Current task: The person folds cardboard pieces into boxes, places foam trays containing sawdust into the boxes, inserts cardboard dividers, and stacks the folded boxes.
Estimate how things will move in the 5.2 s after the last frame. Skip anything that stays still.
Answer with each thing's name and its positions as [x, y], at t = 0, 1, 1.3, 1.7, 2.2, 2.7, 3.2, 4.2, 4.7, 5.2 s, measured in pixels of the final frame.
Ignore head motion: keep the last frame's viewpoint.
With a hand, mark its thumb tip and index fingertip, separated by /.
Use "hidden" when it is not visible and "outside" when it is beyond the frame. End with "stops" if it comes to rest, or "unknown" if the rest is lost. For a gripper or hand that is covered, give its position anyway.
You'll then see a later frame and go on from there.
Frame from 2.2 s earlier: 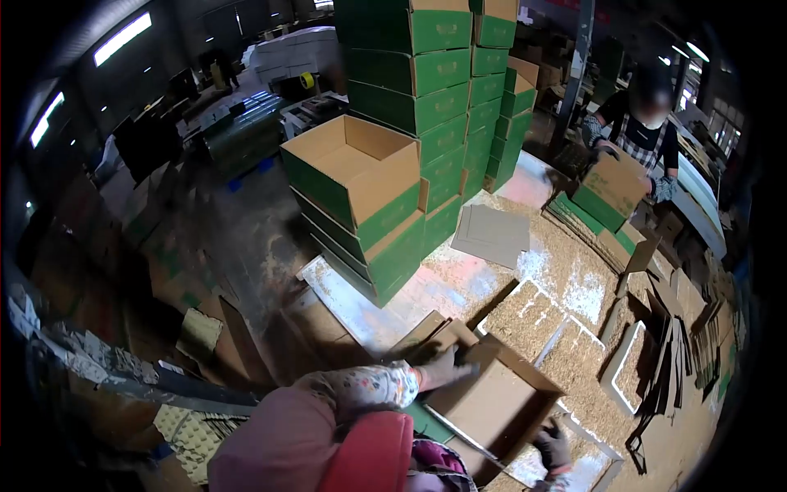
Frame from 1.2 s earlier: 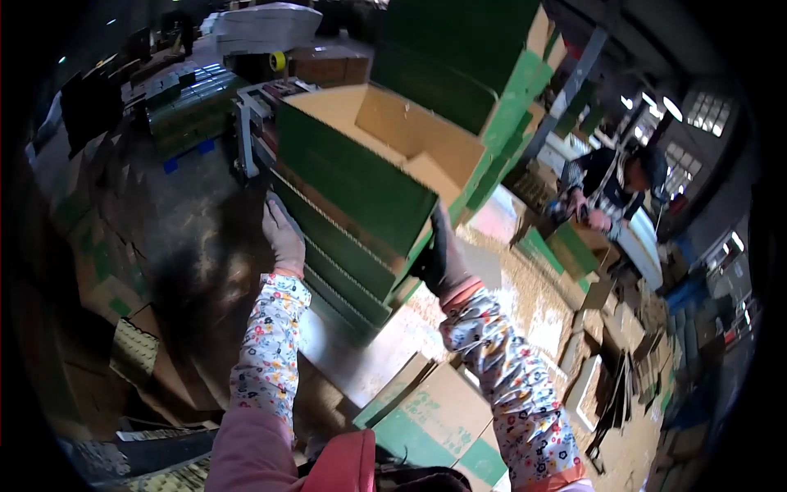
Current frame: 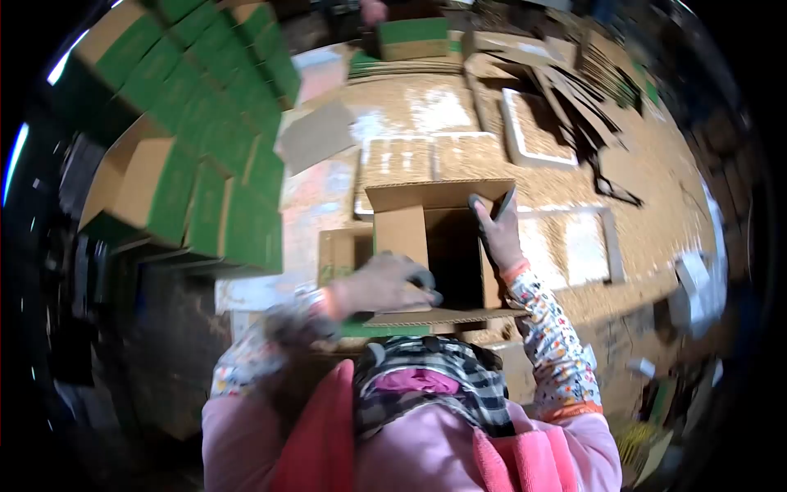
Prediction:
green cardboard box: [440, 256] [427, 244] [413, 246] [418, 247] [415, 250] [423, 273] [404, 295] [420, 282] [411, 252] [412, 264]
foam tray of sawdust: [539, 127] [539, 127] [539, 127] [536, 140] [528, 175] [439, 200] [409, 236] [403, 289] hidden hidden
cardboard divider sheet: hidden hidden hidden hidden hidden hidden hidden [386, 224] [406, 254] [392, 263]
left hand: [420, 291]/[419, 277] [364, 296]/[362, 266] [360, 228]/[344, 204] [359, 224]/[349, 204] [351, 218]/[342, 201] [347, 191]/[359, 186] [349, 204]/[356, 199] [347, 213]/[343, 200] [377, 287]/[388, 253] [372, 252]/[369, 252]
right hand: [481, 204]/[515, 183] [502, 219]/[490, 215] [487, 198]/[477, 206] [531, 168]/[532, 175] [549, 225]/[554, 205] [510, 211]/[504, 196] [465, 252]/[477, 235] [445, 267]/[442, 261] [490, 210]/[478, 194] [447, 249]/[460, 230]

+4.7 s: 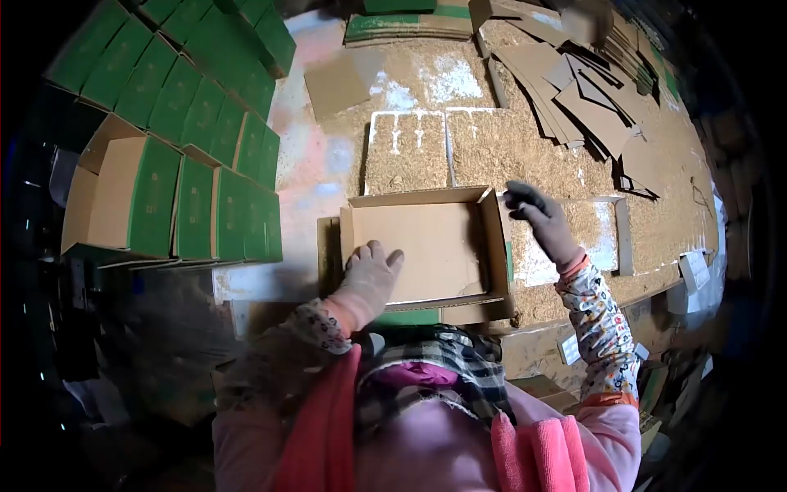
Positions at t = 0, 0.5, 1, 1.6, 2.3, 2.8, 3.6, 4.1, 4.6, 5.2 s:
green cardboard box: [424, 250] [421, 256] [235, 86] [91, 177] stops
green cardboard box: [412, 316] [412, 316] [412, 316] [365, 278] [458, 267] [459, 264] [439, 258] [432, 263] [437, 261] [437, 254]
foam tray of sawdust: hidden hidden hidden hidden [562, 176] [562, 176] [562, 176] [555, 164] [577, 160] [445, 248]
cardboard divider sheet: [418, 250] [401, 254] hidden hidden hidden hidden hidden hidden hidden hidden
tape roll: hidden hidden hidden hidden [298, 219] [363, 243] [343, 277] [363, 227] [351, 228] [364, 200]
left hand: [387, 289]/[399, 251] [379, 244]/[375, 242] [72, 301]/[67, 291] [243, 267]/[228, 269] [312, 206]/[311, 199] [404, 295]/[377, 247] [353, 285]/[343, 257] [372, 234]/[368, 218] [366, 224]/[362, 214] [378, 201]/[378, 191]
right hand: [515, 211]/[502, 191] [461, 242]/[473, 218] [337, 109]/[321, 95] [392, 229]/[418, 206] [560, 234]/[566, 222] [500, 242]/[509, 217] [485, 257]/[508, 227] [554, 182]/[559, 204] [577, 210]/[587, 194] [483, 254]/[502, 222]

